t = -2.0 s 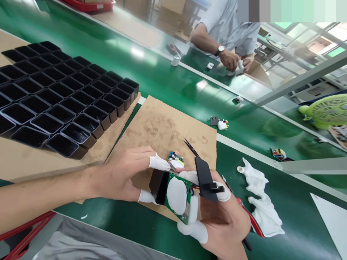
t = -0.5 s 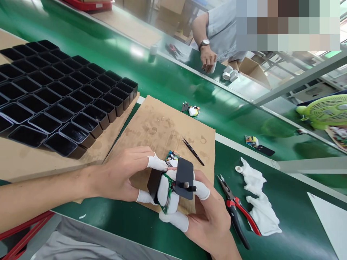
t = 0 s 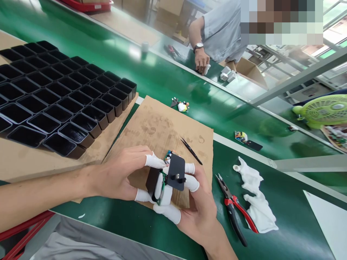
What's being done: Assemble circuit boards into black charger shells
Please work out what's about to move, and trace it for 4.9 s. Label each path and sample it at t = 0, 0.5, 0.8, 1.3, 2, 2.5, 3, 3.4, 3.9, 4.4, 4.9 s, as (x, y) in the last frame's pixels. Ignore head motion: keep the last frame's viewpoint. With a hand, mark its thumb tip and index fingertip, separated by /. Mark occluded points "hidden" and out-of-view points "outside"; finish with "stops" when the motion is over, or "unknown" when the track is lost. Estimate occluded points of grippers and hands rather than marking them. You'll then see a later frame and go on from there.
circuit board with black plug cover: (163, 188) (188, 194) (177, 195) (169, 192) (166, 191) (164, 189) (179, 192) (178, 195) (170, 193) (167, 191) (167, 189)
right hand: (153, 203)/(164, 177) (176, 209)/(195, 173) (168, 219)/(187, 177) (157, 213)/(178, 178) (157, 207)/(174, 179) (156, 203)/(168, 177) (168, 213)/(190, 173) (169, 223)/(191, 174) (158, 213)/(178, 176) (155, 212)/(174, 176) (158, 204)/(170, 173)

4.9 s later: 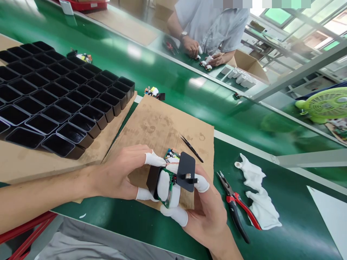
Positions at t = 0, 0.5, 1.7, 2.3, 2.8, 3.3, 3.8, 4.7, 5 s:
black charger shell: (153, 182) (153, 182) (156, 181) (154, 182) (154, 183) (155, 184) (158, 184) (152, 258) outside
circuit board with black plug cover: (168, 188) (167, 187) (177, 191) (169, 190) (167, 190) (166, 186) (163, 184) (131, 212) (111, 230)
left hand: (160, 197)/(168, 168) (161, 198)/(169, 168) (161, 197)/(172, 167) (160, 195)/(172, 166) (159, 198)/(167, 171) (160, 202)/(166, 169) (157, 197)/(165, 168) outside/(141, 252) unknown
right hand: (158, 202)/(170, 171) (158, 203)/(167, 174) (166, 211)/(182, 172) (161, 206)/(175, 174) (157, 206)/(170, 167) (157, 200)/(172, 171) (154, 195)/(170, 167) (180, 251)/(182, 223) outside/(117, 247)

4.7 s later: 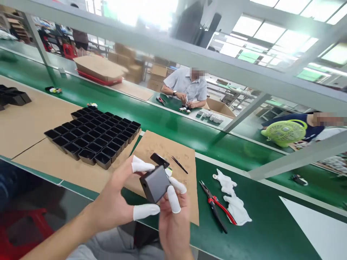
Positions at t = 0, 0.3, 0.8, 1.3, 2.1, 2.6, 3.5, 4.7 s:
black charger shell: (156, 184) (144, 207) (137, 222) (181, 199) (175, 197) (178, 200) (198, 211) (173, 197)
circuit board with black plug cover: (146, 178) (140, 179) (132, 184) (187, 192) (179, 190) (182, 192) (195, 191) (176, 190)
left hand: (158, 200)/(153, 170) (142, 224)/(133, 193) (135, 252)/(129, 204) (142, 194)/(139, 179) (141, 199)/(140, 186) (140, 200)/(139, 187) (140, 200)/(137, 187) (141, 201)/(140, 189)
right hand: (165, 186)/(166, 179) (150, 213)/(138, 202) (138, 234)/(126, 220) (183, 211)/(185, 200) (175, 203)/(175, 193) (182, 209)/(182, 200) (202, 218)/(192, 206) (174, 207)/(173, 192)

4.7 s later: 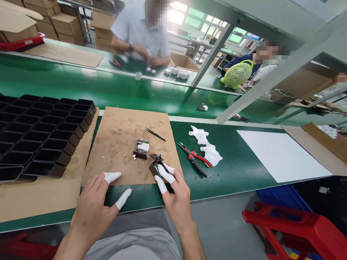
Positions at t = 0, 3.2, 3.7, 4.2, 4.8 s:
black charger shell: (156, 170) hidden outside outside (125, 91)
circuit board with black plug cover: (158, 162) hidden (96, 2) (95, 41) (108, 69)

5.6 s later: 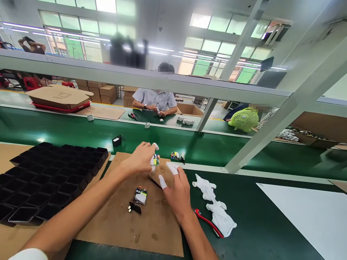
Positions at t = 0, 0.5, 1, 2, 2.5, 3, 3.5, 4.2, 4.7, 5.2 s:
circuit board with black plug cover: (155, 160) (137, 190) (145, 182) (150, 175) (134, 183) (132, 182) (145, 188) (148, 196) (151, 208) (149, 209)
black charger shell: (50, 215) (50, 215) (50, 215) (50, 215) (50, 215) (73, 218) (123, 192) (123, 197) (123, 201) (117, 199)
left hand: (154, 162)/(154, 153) (140, 192)/(147, 183) (125, 177)/(126, 175) (126, 188)/(127, 180) (55, 212)/(45, 205) (71, 227)/(76, 225) (126, 201)/(127, 179) (125, 208)/(127, 186) (127, 213)/(129, 190) (125, 207)/(116, 199)
right hand: (163, 176)/(164, 165) (146, 194)/(144, 182) (154, 189)/(145, 181) (159, 176)/(155, 172) (142, 189)/(150, 173) (141, 189)/(149, 177) (151, 190)/(146, 183) (142, 209)/(144, 182) (142, 227)/(147, 186) unknown

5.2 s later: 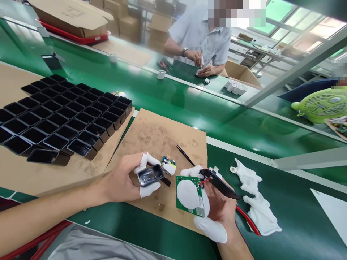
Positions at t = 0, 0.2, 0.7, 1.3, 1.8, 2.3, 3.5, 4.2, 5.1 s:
circuit board with black plug cover: (186, 194) (185, 193) (163, 197) (154, 194) (153, 192) (153, 191) (153, 184) stops
black charger shell: (150, 176) (151, 179) (146, 186) (143, 185) (143, 184) (143, 184) stops
left hand: (158, 185)/(148, 174) (162, 191)/(143, 181) (163, 200)/(147, 169) (158, 196)/(154, 171) (160, 198)/(154, 172) (155, 198)/(154, 173) (161, 196)/(152, 176) stops

